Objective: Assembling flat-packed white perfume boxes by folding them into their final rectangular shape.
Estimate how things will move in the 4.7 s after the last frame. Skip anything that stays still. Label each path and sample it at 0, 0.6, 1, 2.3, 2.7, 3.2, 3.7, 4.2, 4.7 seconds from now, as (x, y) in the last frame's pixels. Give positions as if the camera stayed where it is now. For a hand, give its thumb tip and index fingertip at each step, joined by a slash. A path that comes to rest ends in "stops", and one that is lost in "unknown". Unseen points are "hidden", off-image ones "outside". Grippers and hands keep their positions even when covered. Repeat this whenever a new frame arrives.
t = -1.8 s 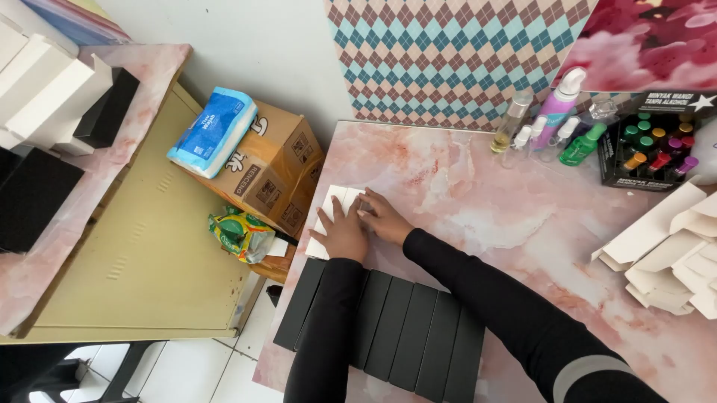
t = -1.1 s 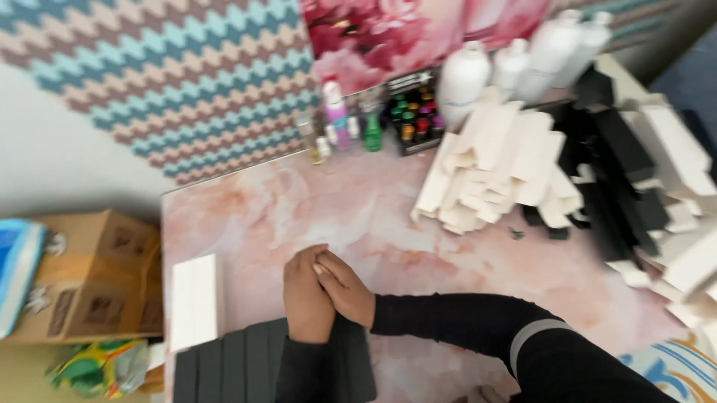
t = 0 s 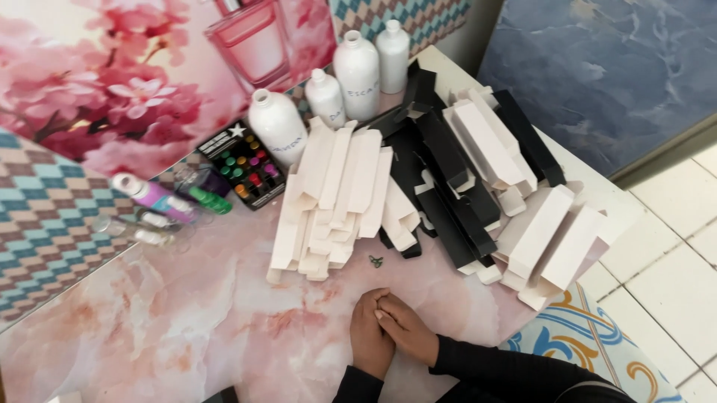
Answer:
white cardboard perfume box: (569, 253) (569, 253) (572, 249) (348, 352) (350, 345) (352, 342) (347, 340) (350, 341) (353, 342)
left hand: (385, 310)/(387, 291) (531, 268)/(530, 228) (570, 289)/(580, 246) (328, 350)/(314, 328) (333, 350)/(319, 323) (321, 342)/(323, 319) (318, 337)/(314, 315) (335, 342)/(317, 316) (334, 341)/(319, 316)
right hand: (378, 312)/(377, 323) (544, 230)/(543, 223) (568, 238)/(579, 225) (340, 362)/(325, 334) (344, 355)/(342, 338) (336, 327)/(335, 323) (347, 356)/(357, 351) (345, 330)/(354, 326) (340, 300)/(345, 300)

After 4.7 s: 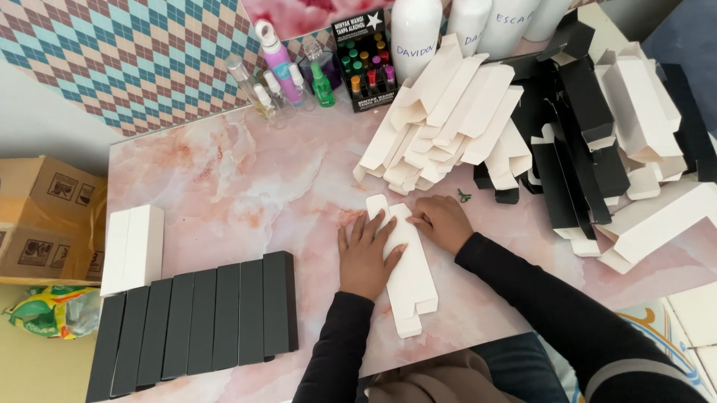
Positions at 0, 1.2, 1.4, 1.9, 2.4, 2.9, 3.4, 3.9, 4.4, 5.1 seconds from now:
left hand: (404, 245)/(394, 221) (377, 236)/(375, 209) (378, 234)/(375, 209) (374, 241)/(380, 213) (390, 240)/(388, 220) (393, 240)/(390, 222) (392, 239)/(390, 220) (389, 236)/(371, 218) (387, 235)/(364, 216) (383, 238)/(359, 208)
right hand: (412, 219)/(418, 221) (399, 232)/(385, 227) (396, 240)/(383, 237) (411, 304)/(399, 302) (417, 277)/(412, 274) (409, 214)/(417, 217) (426, 287)/(442, 289) (427, 270)/(423, 250) (396, 229)/(393, 210) (392, 239)/(391, 227)

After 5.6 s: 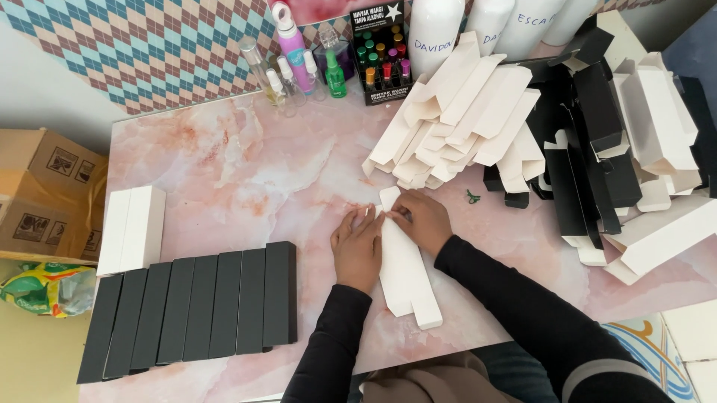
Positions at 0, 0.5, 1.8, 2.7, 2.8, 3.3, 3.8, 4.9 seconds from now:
left hand: (380, 234)/(384, 215) (377, 235)/(380, 212) (398, 235)/(390, 216) (373, 232)/(373, 207) (373, 233)/(373, 208) (371, 234)/(372, 207) (399, 235)/(382, 211) (398, 235)/(382, 212)
right hand: (392, 214)/(394, 213) (393, 265)/(406, 269) (419, 261)/(432, 262) (394, 223)/(384, 221) (394, 230)/(383, 225) (420, 316)/(395, 314) (428, 297)/(406, 290) (438, 312)/(415, 302)

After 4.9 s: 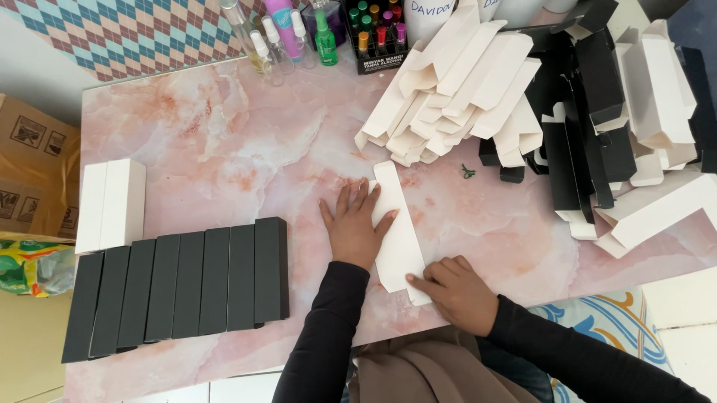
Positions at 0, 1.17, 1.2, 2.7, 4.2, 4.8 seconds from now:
white cardboard perfume box: (397, 235) (398, 237) (398, 237) (393, 221) (401, 241) (411, 243)
left hand: (393, 211)/(376, 186) (394, 209)/(378, 188) (394, 209)/(378, 188) (388, 194)/(388, 172) (394, 196)/(386, 192) (394, 195)/(390, 188)
right hand: (432, 287)/(409, 277) (400, 186)/(405, 187) (400, 182)/(404, 185) (405, 183)/(404, 173) (408, 185)/(400, 187) (409, 184)/(404, 184)

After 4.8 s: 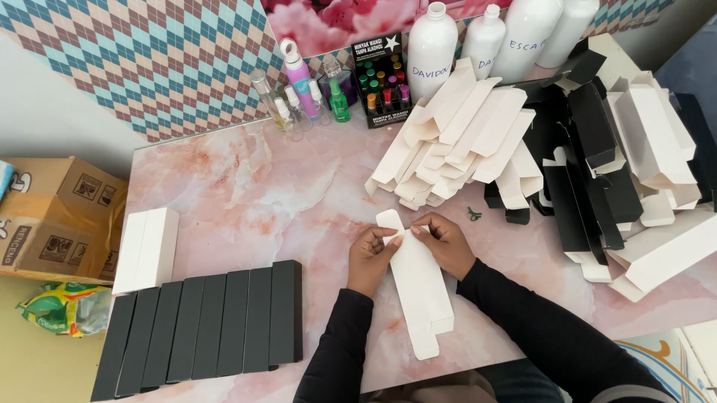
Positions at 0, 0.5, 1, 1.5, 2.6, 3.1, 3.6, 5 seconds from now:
white cardboard perfume box: (418, 284) (393, 274) (406, 261) (403, 236) (375, 207) (390, 207) (413, 187) (395, 197)
left hand: (400, 238)/(396, 231) (370, 226)/(361, 226) (403, 245)/(382, 211) (404, 243)/(369, 206) (383, 227)/(369, 212) (409, 249)/(389, 216) (404, 242)/(398, 219) (403, 239)/(390, 231)
right hand: (414, 227)/(410, 227) (407, 246)/(402, 237) (411, 237)/(432, 220) (412, 235)/(421, 235) (398, 261)/(400, 228) (411, 241)/(426, 228) (422, 225)/(430, 216) (413, 235)/(423, 211)

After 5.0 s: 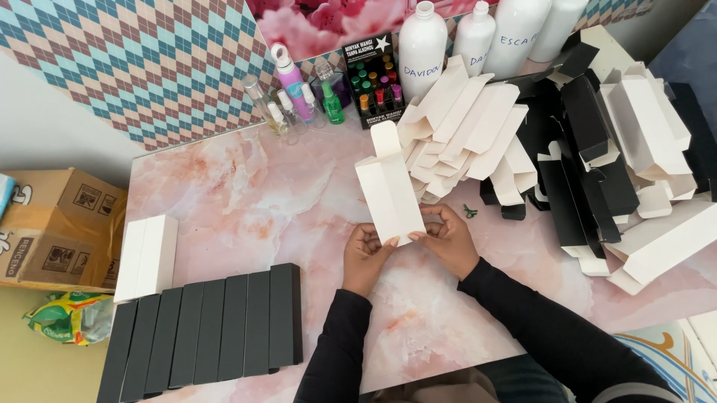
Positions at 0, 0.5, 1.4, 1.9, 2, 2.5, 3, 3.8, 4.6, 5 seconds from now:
white cardboard perfume box: (390, 197) (385, 209) (385, 218) (374, 232) (376, 233) (387, 240) (409, 254) (414, 262) stops
left hand: (398, 238)/(386, 231) (404, 243)/(393, 233) (404, 241)/(402, 234) (381, 226)/(363, 209) (379, 233)/(357, 214) (392, 255)/(360, 221) (412, 277)/(389, 243) (411, 281)/(407, 256) (412, 284)/(398, 269) (405, 287)/(405, 263)
right hand: (409, 234)/(418, 210) (407, 240)/(413, 230) (409, 239)/(421, 244) (400, 249)/(397, 239) (401, 250)/(404, 221) (403, 265)/(400, 231) (421, 273)/(419, 240) (419, 276)/(435, 248) (428, 273)/(421, 271) (427, 272)/(420, 269)

